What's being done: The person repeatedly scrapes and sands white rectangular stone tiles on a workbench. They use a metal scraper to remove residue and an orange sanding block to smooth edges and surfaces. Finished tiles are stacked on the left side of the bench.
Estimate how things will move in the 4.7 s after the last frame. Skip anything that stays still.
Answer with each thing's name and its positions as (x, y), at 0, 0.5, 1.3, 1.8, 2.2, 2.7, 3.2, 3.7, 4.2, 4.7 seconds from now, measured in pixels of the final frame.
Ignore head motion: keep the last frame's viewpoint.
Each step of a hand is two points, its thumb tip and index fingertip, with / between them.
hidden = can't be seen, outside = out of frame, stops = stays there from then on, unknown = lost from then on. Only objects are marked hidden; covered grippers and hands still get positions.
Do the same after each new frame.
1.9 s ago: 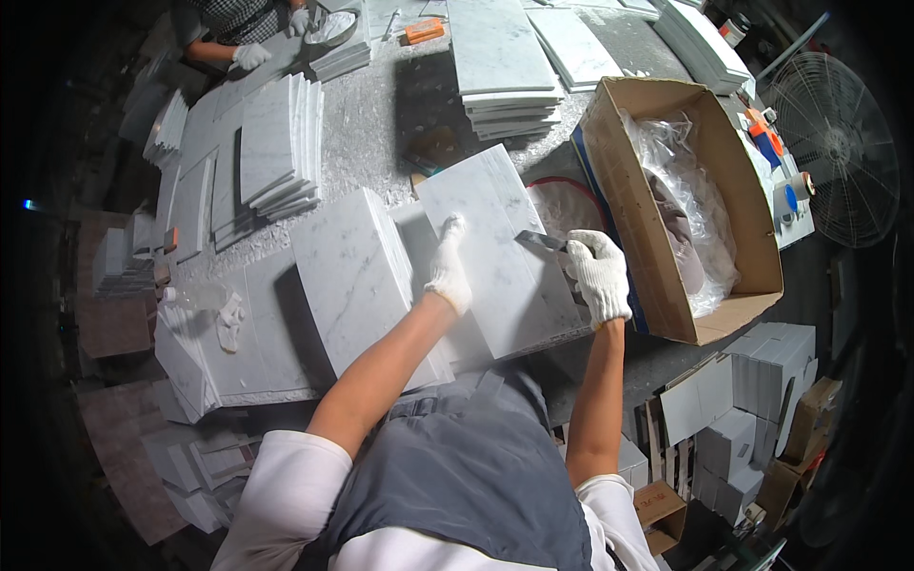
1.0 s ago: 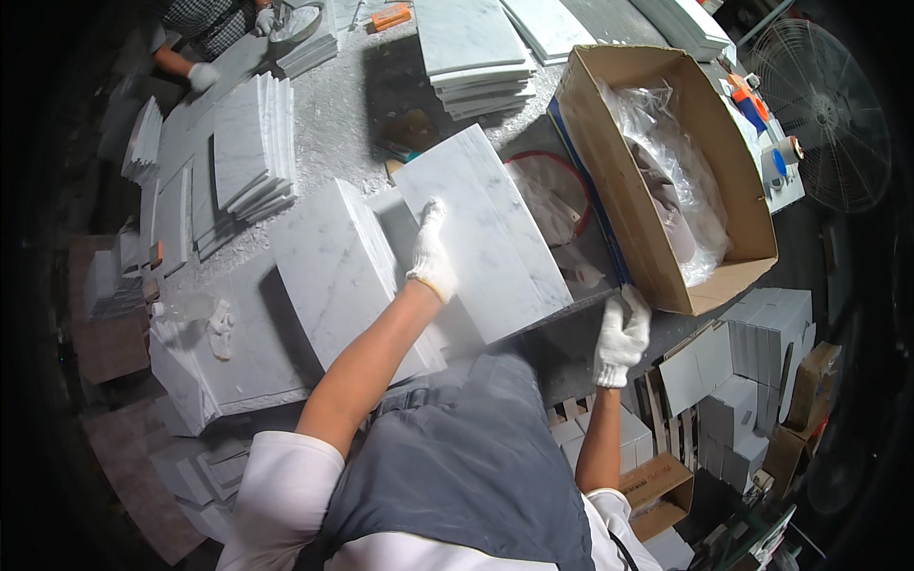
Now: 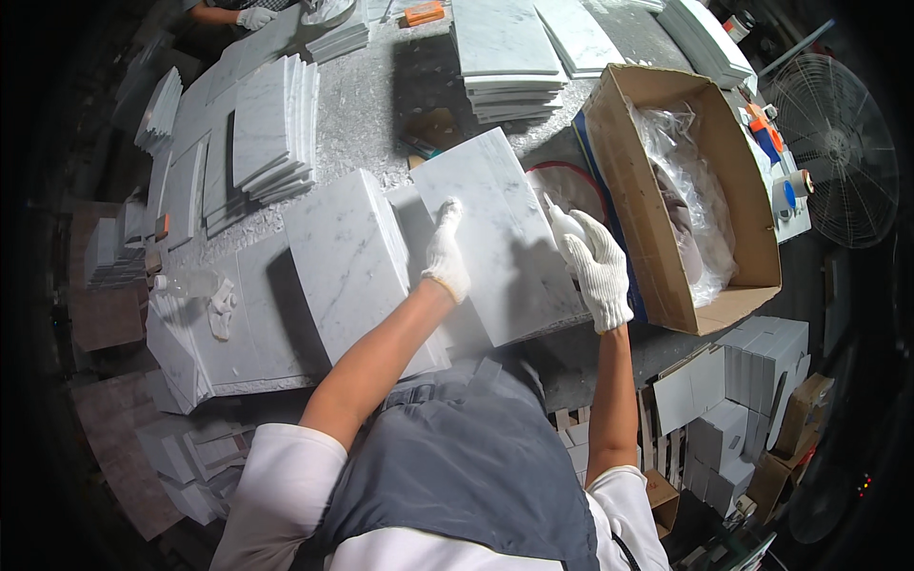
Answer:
small white squeeze bottle: (567, 228) (560, 218) (558, 216) (559, 216) (558, 216) (560, 219) (562, 223) (563, 224) (603, 272) hidden
right hand: (567, 239)/(574, 216) (557, 221)/(564, 205) (555, 216)/(561, 203) (555, 214)/(561, 203) (556, 215)/(561, 204) (557, 218)/(563, 206) (559, 223)/(564, 210) (559, 223)/(564, 211) (600, 282)/(606, 257) (610, 296)/(621, 288)

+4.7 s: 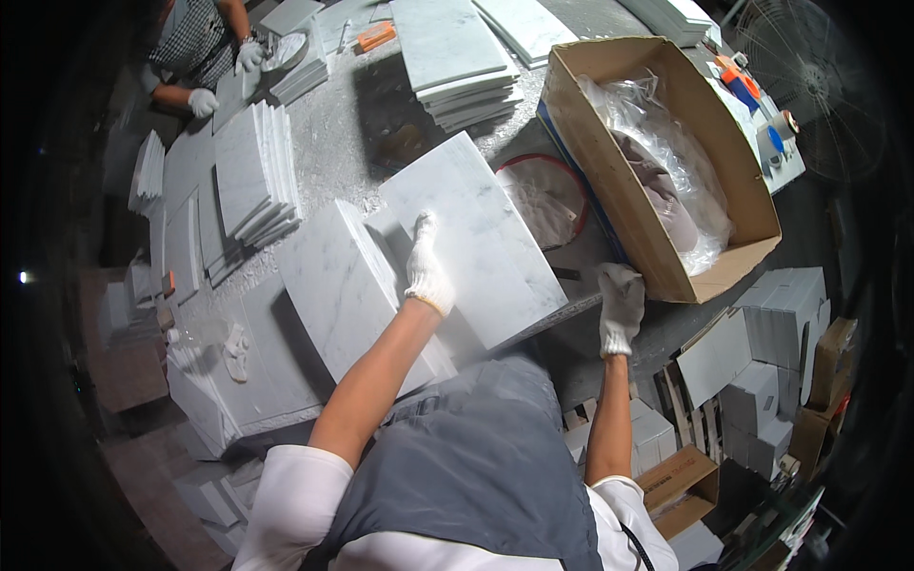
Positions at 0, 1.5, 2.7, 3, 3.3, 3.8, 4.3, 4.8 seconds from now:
white rectangular marble tile: (474, 238) (450, 255) (455, 241) (454, 221) (456, 189) (457, 225) (390, 299) (376, 300)
flat metal scraper blade: (561, 213) (556, 206) (543, 224) (545, 231) (554, 235) (598, 237) (466, 317) (430, 354)
left hand: (425, 215)/(446, 212) (428, 225)/(429, 226) (449, 203)/(449, 201) (459, 189)/(449, 191) (481, 165)/(452, 164) (422, 230)/(437, 214) (362, 306)/(372, 303) (355, 331)/(364, 327)
right hand: (607, 279)/(618, 268) (563, 218)/(569, 208) (547, 238)/(549, 222) (545, 257)/(547, 243) (552, 251)/(556, 237) (588, 257)/(583, 251) (476, 326)/(468, 327) (452, 357)/(446, 349)

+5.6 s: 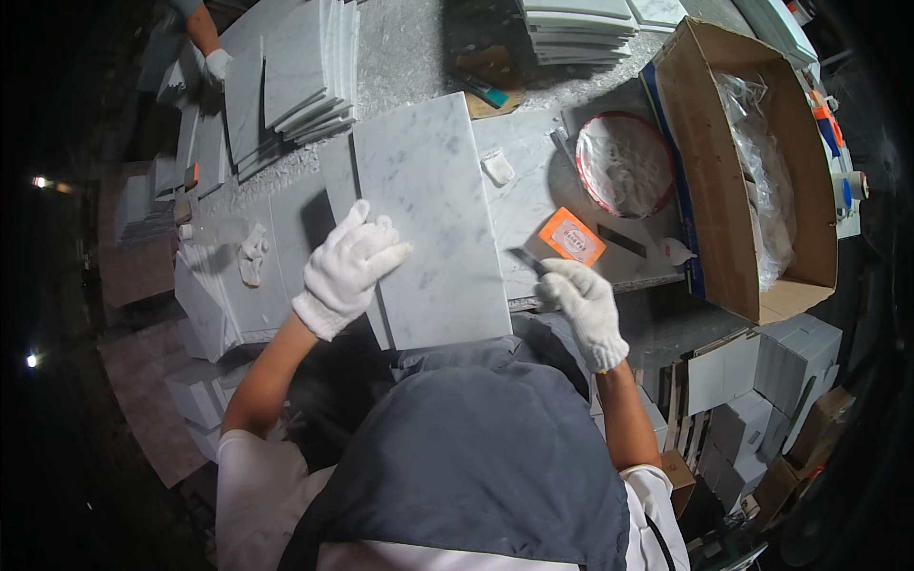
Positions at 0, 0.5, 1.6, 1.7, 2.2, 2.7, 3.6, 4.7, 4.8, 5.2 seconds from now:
white rectangular marble tile: (431, 221) (430, 213) (434, 240) (434, 240) (436, 239) stops
flat metal scraper blade: (530, 261) (544, 218) (460, 215) (458, 223) (463, 230) (515, 225) (499, 233) (626, 201) (629, 189) (625, 198)
left hand: (382, 257)/(400, 249) (479, 318)/(482, 286) (478, 118)/(467, 109) (477, 118)/(467, 110) (479, 117)/(468, 111) (479, 117)/(468, 109) (475, 103)/(475, 100) stops
right hand: (545, 277)/(539, 267) (561, 245)/(560, 225) (483, 230)/(465, 215) (482, 234)/(463, 219) (487, 245)/(465, 234) (530, 251)/(504, 233) (500, 273)/(511, 236) (641, 228)/(649, 213) (646, 215)/(653, 200) (609, 235)/(645, 202)

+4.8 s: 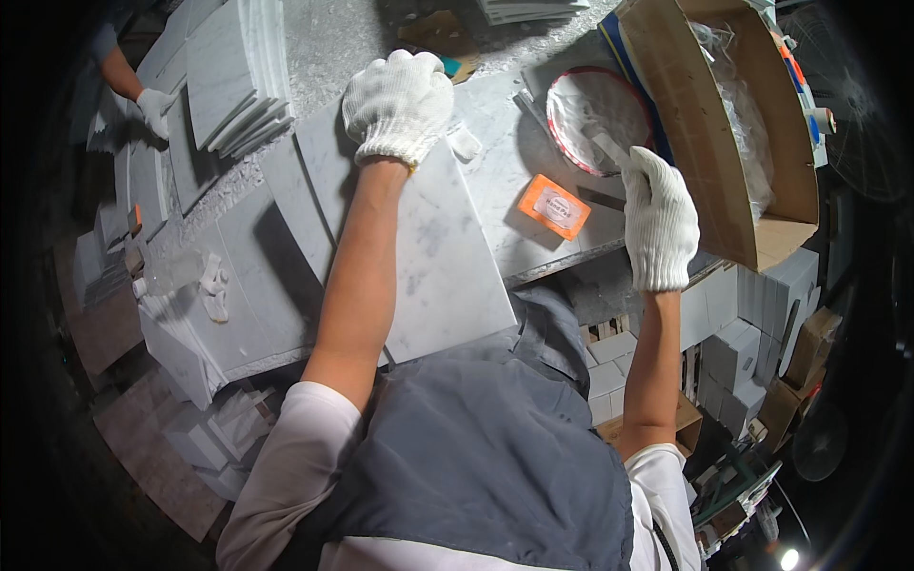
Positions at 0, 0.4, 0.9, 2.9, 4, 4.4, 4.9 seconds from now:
orange sanding block: (553, 207) (553, 207) (522, 225) (562, 282) (537, 242) (503, 193) (521, 282)
left hand: (432, 75)/(428, 71) (427, 74)/(423, 70) (422, 67)/(415, 69) (447, 58)/(420, 63) (431, 58)/(419, 66) (421, 57)/(414, 61) (413, 52)/(409, 48)
right hand: (633, 174)/(637, 158) (596, 200)/(630, 161) (530, 246)/(551, 202) (544, 260)/(546, 240) (519, 245)/(510, 230) (492, 235)/(491, 205) (497, 292)/(503, 235)

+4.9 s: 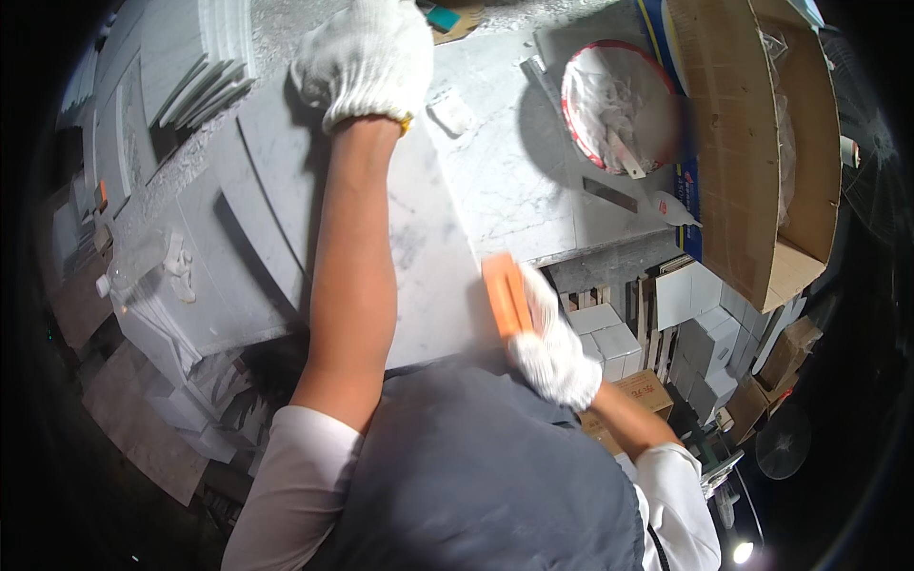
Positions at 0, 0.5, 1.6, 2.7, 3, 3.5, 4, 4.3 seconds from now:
white rectangular marble tile: (374, 228) (353, 230) (339, 226) (371, 220) (369, 202) (373, 197) (307, 254) (268, 287)
orange sanding block: (508, 297) (487, 267) (459, 242) (580, 285) (587, 274) (464, 332) (355, 488) (365, 519)
left hand: (399, 2)/outside (384, 8)/(376, 4) (381, 12)/(371, 5) outside (488, 341)/(482, 310) (397, 179)/(350, 117) (313, 154)/(204, 79) (251, 198)/(153, 124)
right hand: (481, 306)/(492, 231) (487, 317)/(488, 238) (474, 317)/(479, 247) (570, 338)/(576, 273) (598, 291)/(562, 256) (453, 395)/(470, 279) (396, 516)/(345, 448) (407, 535)/(335, 468)

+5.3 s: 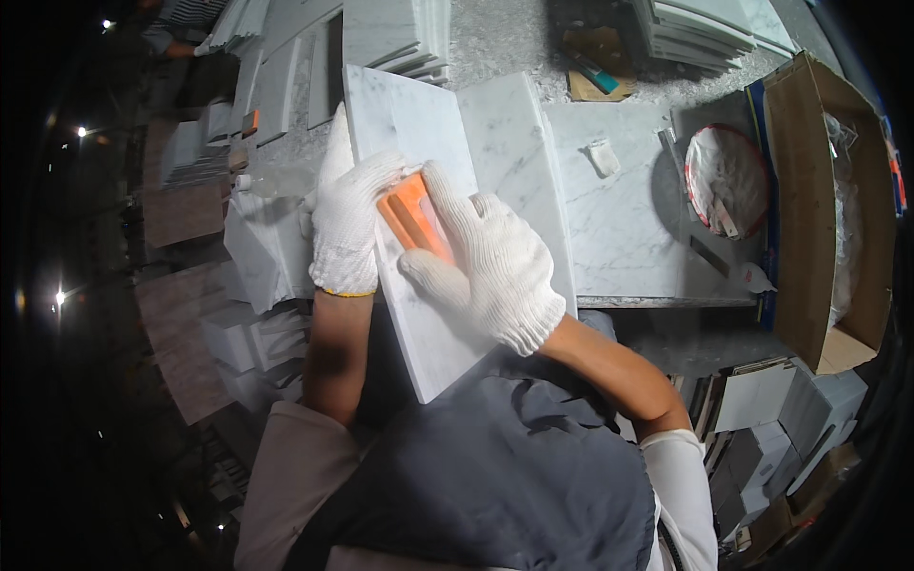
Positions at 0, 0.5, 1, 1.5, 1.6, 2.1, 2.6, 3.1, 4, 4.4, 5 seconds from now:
white rectangular marble tile: (421, 228) (425, 228) (424, 218) (474, 200) (477, 199) (498, 195) (501, 193) (505, 194) (510, 187) (507, 189) (505, 197)
flat metal scraper blade: (724, 220) (724, 220) (724, 220) (735, 213) (735, 199) (437, 228) (413, 211) (441, 235) (442, 241) (447, 234) (512, 267)
orange sanding block: (418, 221) (558, 216) (619, 257) stops
left hand: (384, 162)/(354, 119) (368, 168)/(367, 138) (359, 190)/(370, 172) (408, 156)/(418, 142) (416, 153)/(422, 138) (429, 151)/(432, 154) (435, 151)/(425, 167) (439, 150)/(418, 168) (441, 153)/(429, 168) (441, 147)/(428, 169) (411, 123)/(421, 116)
right hand: (421, 299)/(438, 192) (537, 255)/(571, 184) (657, 263)/(680, 244) (740, 222)/(743, 221) (735, 234)/(737, 222) (479, 245)/(450, 216) (459, 242)/(428, 204) (478, 266)/(456, 229) (477, 276)/(458, 236) (471, 268)/(459, 230) (526, 295)/(529, 280)

